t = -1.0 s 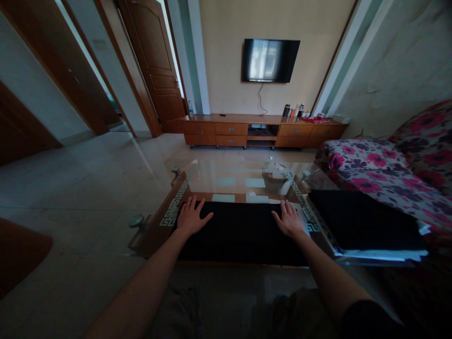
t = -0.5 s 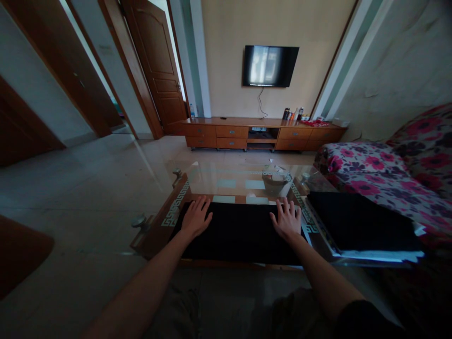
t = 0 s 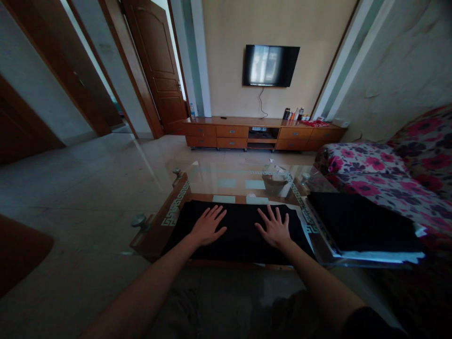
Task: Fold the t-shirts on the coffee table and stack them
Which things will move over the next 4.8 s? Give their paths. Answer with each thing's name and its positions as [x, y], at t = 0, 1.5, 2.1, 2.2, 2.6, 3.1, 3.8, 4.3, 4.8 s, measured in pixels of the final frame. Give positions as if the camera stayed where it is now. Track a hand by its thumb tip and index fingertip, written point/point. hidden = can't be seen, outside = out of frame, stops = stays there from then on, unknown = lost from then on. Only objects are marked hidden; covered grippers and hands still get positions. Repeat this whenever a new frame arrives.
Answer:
left hand: [226, 228]/[228, 212] [223, 220]/[225, 207] [205, 210]/[199, 201] [207, 211]/[200, 201] [219, 222]/[219, 208] [228, 223]/[229, 211] [207, 214]/[201, 202] [192, 217]/[182, 210] unknown
right hand: [257, 224]/[260, 210] [264, 219]/[268, 207] [272, 215]/[276, 205] [272, 215]/[278, 205] unknown

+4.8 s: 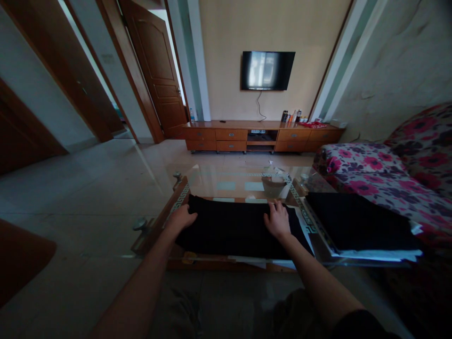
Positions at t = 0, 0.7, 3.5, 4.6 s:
black t-shirt: [234, 229] [243, 224] [247, 228] [246, 231]
right hand: [265, 214]/[269, 204] [244, 211]/[245, 207] [271, 224]/[274, 219] [265, 214]/[266, 218]

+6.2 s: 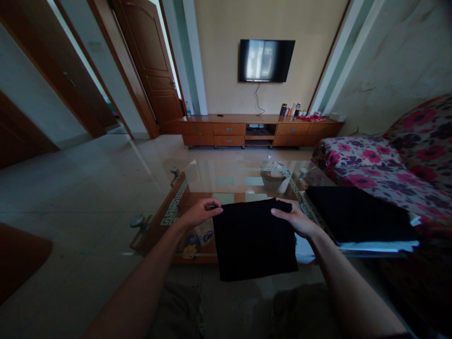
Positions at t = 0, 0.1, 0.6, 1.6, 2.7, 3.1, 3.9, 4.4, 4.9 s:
black t-shirt: [254, 239] [255, 240] [256, 246] [248, 243] [248, 215] [247, 224] [245, 223] [250, 225] [256, 230]
left hand: [223, 212]/[222, 211] [222, 217]/[221, 216] [222, 224]/[212, 229] [219, 214]/[214, 219] [215, 238]/[223, 236] [232, 225]/[235, 219] [239, 227]/[234, 208] [232, 240]/[228, 220] [237, 244]/[232, 241]
right hand: [274, 212]/[271, 205] [274, 212]/[270, 206] [272, 218]/[270, 212] [271, 219]/[271, 214] [282, 240]/[274, 231] [259, 216]/[259, 212] [247, 231]/[250, 215] [271, 218]/[280, 219] [271, 215]/[279, 220]

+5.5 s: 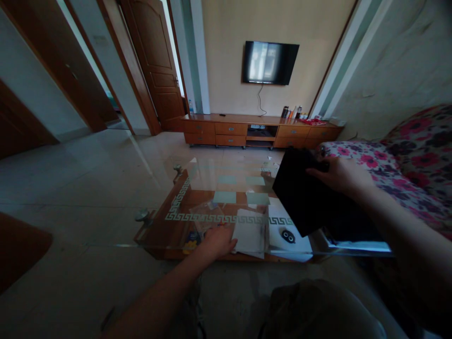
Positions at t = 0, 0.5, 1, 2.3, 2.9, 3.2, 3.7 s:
black t-shirt: [307, 190] [354, 186] [361, 191] hidden [359, 212] stops
left hand: [237, 240]/[230, 237] [237, 240]/[229, 238] [236, 239]/[228, 237] [236, 240]/[228, 237] [236, 238]/[228, 236] [230, 234]/[225, 231] [217, 237]/[217, 212]
right hand: [305, 171]/[320, 167] [357, 162]/[379, 158] [369, 166]/[390, 166] unknown

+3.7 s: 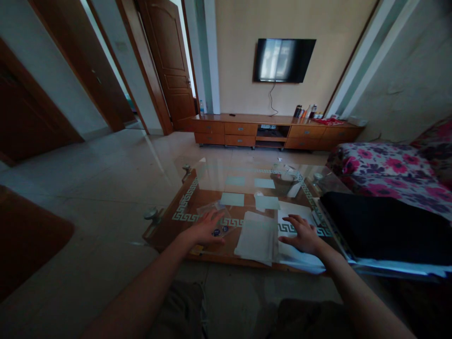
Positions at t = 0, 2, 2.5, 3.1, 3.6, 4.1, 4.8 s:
black t-shirt: [385, 226] [383, 210] [275, 164] [198, 277] [195, 273] [202, 274] [170, 287]
left hand: [223, 242]/[224, 215] [234, 235]/[234, 228] [238, 205]/[235, 185] [224, 200]/[223, 208] [233, 200]/[235, 212] [222, 195]/[215, 218] [207, 204]/[194, 229]
right hand: [282, 237]/[284, 220] [368, 156]/[376, 146] [336, 88]/[331, 93] [248, 151]/[249, 154] [229, 196]/[237, 176] [238, 196]/[240, 187] [219, 208]/[245, 216]

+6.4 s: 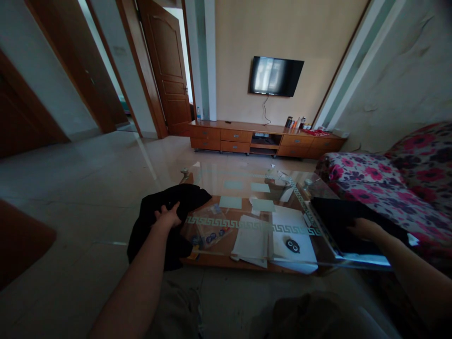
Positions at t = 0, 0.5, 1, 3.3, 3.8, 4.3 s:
black t-shirt: [161, 217] [154, 214] [151, 212] [134, 234] stops
black t-shirt: hidden [360, 222] [346, 184] [162, 190] [159, 192] [159, 192]
dark navy t-shirt: hidden hidden [356, 236] [359, 226] [359, 227] hidden
left hand: [181, 221]/[177, 204] [175, 218]/[170, 209] [185, 195]/[184, 184] [178, 199]/[176, 201] [185, 200]/[182, 202] [191, 193]/[190, 195]

